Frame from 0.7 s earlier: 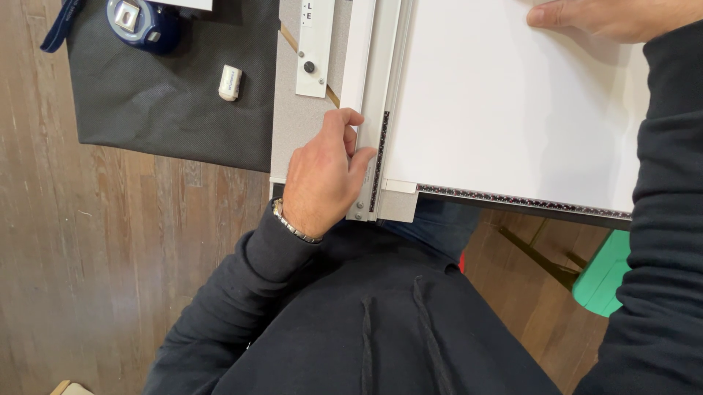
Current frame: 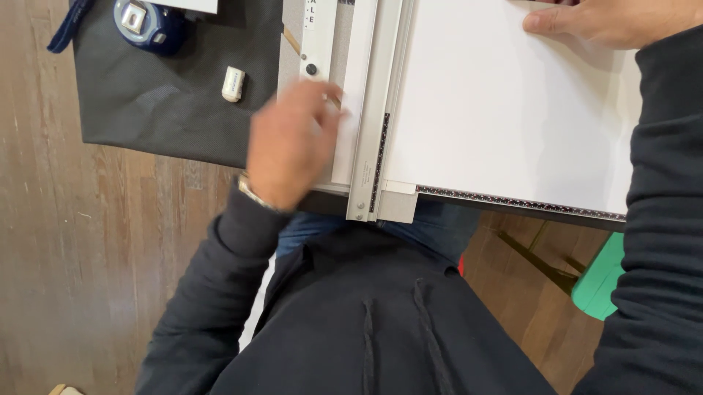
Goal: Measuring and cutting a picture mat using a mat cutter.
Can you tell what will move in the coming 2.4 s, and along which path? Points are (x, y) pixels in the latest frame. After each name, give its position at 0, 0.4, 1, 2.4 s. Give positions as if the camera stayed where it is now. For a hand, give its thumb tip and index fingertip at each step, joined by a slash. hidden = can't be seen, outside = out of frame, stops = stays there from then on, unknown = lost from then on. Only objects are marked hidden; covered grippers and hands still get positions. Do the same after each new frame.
white set scale guide bar with black knob: (317, 39) (319, 20) (335, 13) (341, 26)
left hand: (341, 115)/(331, 94) (320, 68)/(294, 66) (326, 87)/(312, 79) (331, 99)/(319, 90)
right hand: (529, 20)/(546, 8) (528, 14)/outside (526, 15)/outside (523, 17)/outside

